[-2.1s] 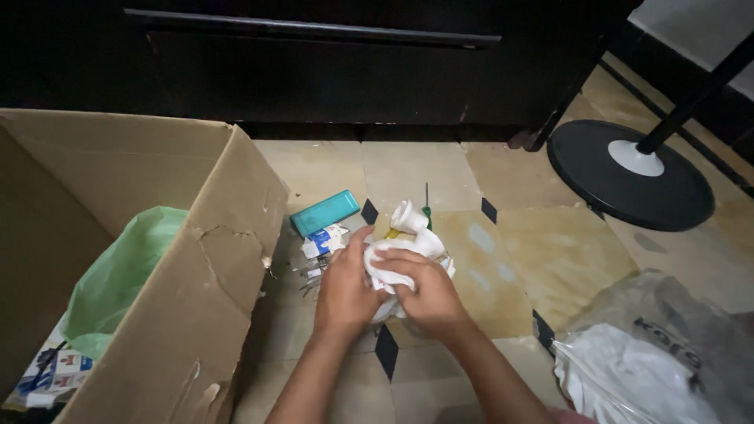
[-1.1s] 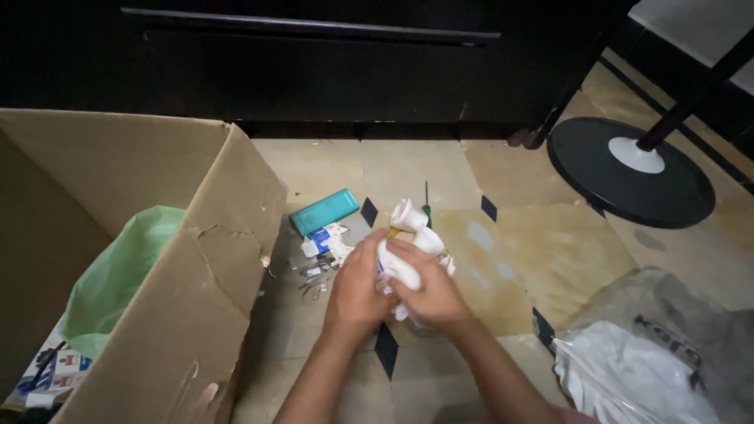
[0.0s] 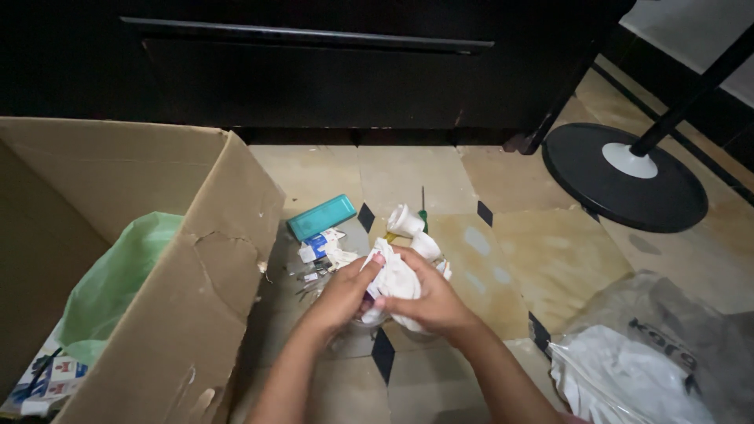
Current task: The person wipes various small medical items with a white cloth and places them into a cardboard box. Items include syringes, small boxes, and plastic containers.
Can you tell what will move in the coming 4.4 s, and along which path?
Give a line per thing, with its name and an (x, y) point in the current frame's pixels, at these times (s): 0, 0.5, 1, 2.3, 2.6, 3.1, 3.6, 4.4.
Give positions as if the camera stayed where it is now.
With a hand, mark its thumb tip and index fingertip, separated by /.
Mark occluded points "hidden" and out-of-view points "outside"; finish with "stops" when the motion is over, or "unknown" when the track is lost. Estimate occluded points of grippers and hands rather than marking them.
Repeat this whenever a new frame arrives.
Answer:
white cloth: (396, 280) (395, 270) (428, 277) (382, 296) (387, 296) (396, 305) (421, 270) (381, 290)
small blue and white carton: (369, 299) (378, 268) (392, 259) (352, 254) (365, 255) (367, 257) (383, 269) hidden
left hand: (377, 260)/(390, 272) (372, 251)/(392, 259) (382, 253)/(391, 254) (363, 254)/(361, 250) (378, 257)/(367, 244) (396, 276)/(353, 240) (398, 290)/(384, 238) (360, 237)/(384, 264)
right hand: (381, 304)/(384, 253) (377, 289)/(391, 246) (415, 257)/(414, 247) (386, 275)/(374, 262) (392, 276)/(381, 256) (403, 265)/(384, 266) (418, 249)/(410, 240) (378, 289)/(375, 263)

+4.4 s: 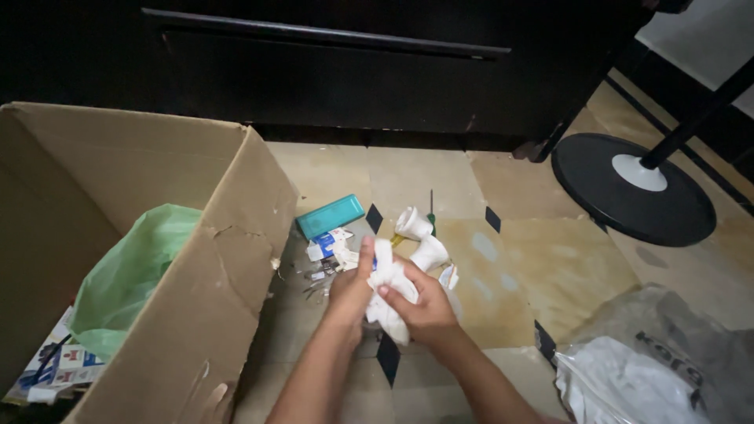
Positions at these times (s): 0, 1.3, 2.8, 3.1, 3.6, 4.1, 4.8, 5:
white cloth: (389, 292) (382, 282) (432, 271) (427, 269) (415, 276) (408, 276) (410, 296) (419, 264)
small blue and white carton: hidden (369, 257) (404, 256) (405, 282) (382, 250) (388, 273) (364, 254) (395, 271)
left hand: (371, 239)/(392, 266) (357, 247)/(378, 267) (410, 273)/(379, 256) (419, 284)/(403, 264) (403, 267)/(370, 227) (403, 277)/(386, 234) (377, 273)/(356, 229) (404, 297)/(378, 237)
right hand: (386, 291)/(383, 265) (401, 296)/(378, 268) (426, 264)/(426, 252) (419, 266)/(413, 256) (407, 271)/(402, 257) (419, 257)/(400, 257) (413, 285)/(405, 269) (421, 270)/(418, 244)

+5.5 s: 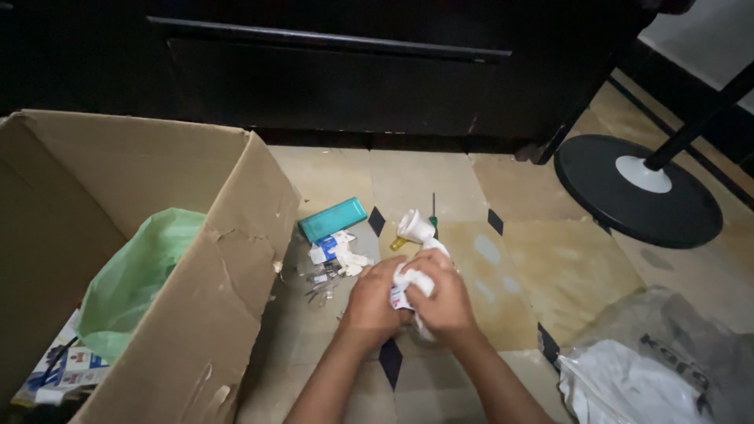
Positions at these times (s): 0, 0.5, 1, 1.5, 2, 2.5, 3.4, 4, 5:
white cloth: (418, 283) (423, 289) (411, 300) (430, 286) (435, 274) (419, 290) (405, 278) (382, 249) (382, 249)
small blue and white carton: (401, 297) (395, 282) (381, 281) (406, 276) (411, 274) (385, 263) (385, 250) (268, 113) (21, 307)
left hand: (408, 312)/(405, 261) (411, 311)/(402, 255) (403, 301)/(372, 231) (414, 281)/(412, 247) (425, 296)/(401, 252) (408, 288)/(364, 227) (391, 271)/(370, 243) (228, 145)/(240, 110) outside
right hand: (408, 289)/(403, 277) (417, 293)/(409, 279) (411, 301)/(400, 293) (431, 261)/(418, 253) (429, 261)/(417, 253) (413, 266)/(398, 261) (423, 246)/(426, 240) (298, 125)/(314, 98) (22, 285)/(49, 279)

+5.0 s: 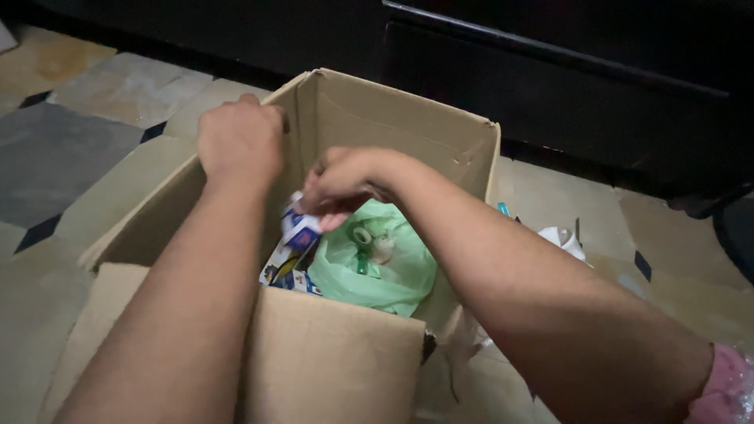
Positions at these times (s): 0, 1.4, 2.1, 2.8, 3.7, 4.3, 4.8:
white cloth: (558, 244) (558, 244) (558, 244) (558, 244) (547, 261) (680, 293) (662, 289)
small blue and white carton: (302, 226) hidden hidden (273, 280) stops
left hand: (264, 141)/(270, 127) (339, 165)/(318, 113) (542, 151)/(534, 92) (559, 252)/(549, 206) (517, 302)/(512, 286) (498, 266)/(496, 263) (508, 263)/(511, 258)
right hand: (301, 208)/(307, 208) (340, 169)/(358, 94) (540, 155)/(589, 79) (563, 266)/(575, 215) (567, 293)/(573, 284) (709, 281)/(694, 268) (689, 278)/(680, 264)

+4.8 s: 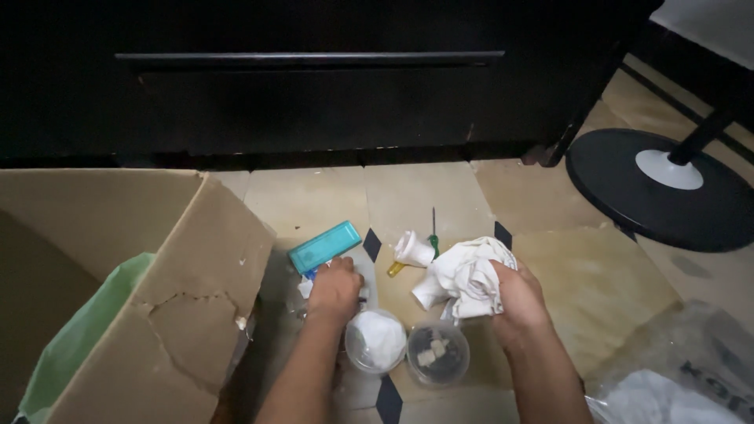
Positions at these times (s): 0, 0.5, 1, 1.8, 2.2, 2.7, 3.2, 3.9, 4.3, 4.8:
white cloth: (474, 276) (467, 277) (397, 297) (374, 315) (384, 309) (380, 303) (381, 309) (410, 297) (370, 313) (380, 319)
small white plastic piece: hidden hidden hidden (348, 283) (361, 288) (371, 290) (362, 285) hidden hidden hidden
left hand: (349, 292)/(353, 285) (360, 285)/(356, 280) (386, 307)/(390, 296) (348, 288)/(344, 278) (364, 300)/(359, 284) (371, 300)/(366, 284) (368, 297)/(356, 283) (406, 321)/(411, 301) (365, 302)/(362, 284) (371, 306)/(371, 290)
right hand: (482, 262)/(476, 248) (479, 261)/(470, 246) (392, 276)/(387, 267) (363, 306)/(358, 293) (377, 285)/(372, 277) (387, 277)/(376, 273) (374, 285)/(372, 286) (420, 254)/(403, 276) (365, 278)/(356, 266) (381, 265)/(370, 276)

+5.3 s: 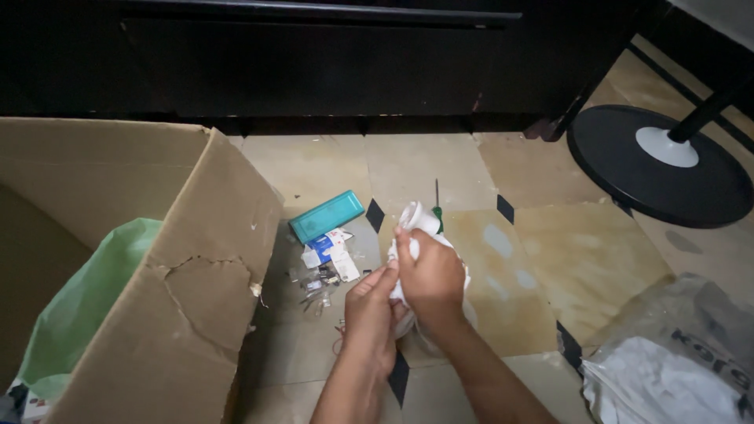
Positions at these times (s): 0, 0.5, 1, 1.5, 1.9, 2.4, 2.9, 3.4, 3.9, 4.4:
white cloth: (401, 273) (396, 285) (390, 299) (385, 281) (379, 310) (383, 295) (391, 304) (404, 243) stops
small white plastic piece: hidden (376, 253) (359, 246) (361, 259) (332, 273) (350, 268) (369, 262) (406, 209) (60, 122) (162, 251)
left hand: (397, 268)/(407, 262) (382, 258)/(386, 252) (370, 251)/(358, 240) (367, 266)/(359, 259) (341, 272)/(332, 269) (380, 278)/(387, 261) (368, 258)/(367, 243) (401, 219)/(385, 190) (43, 91)/(29, 74) (105, 272)/(113, 252)
right hand: (402, 234)/(407, 242) (394, 244)/(375, 231) (379, 262)/(363, 261) (399, 246)/(376, 255) (380, 287)/(374, 274) (383, 252)/(381, 245) (388, 267)/(384, 253) (409, 221)/(388, 178) (116, 96)/(83, 74) (158, 253)/(160, 248)

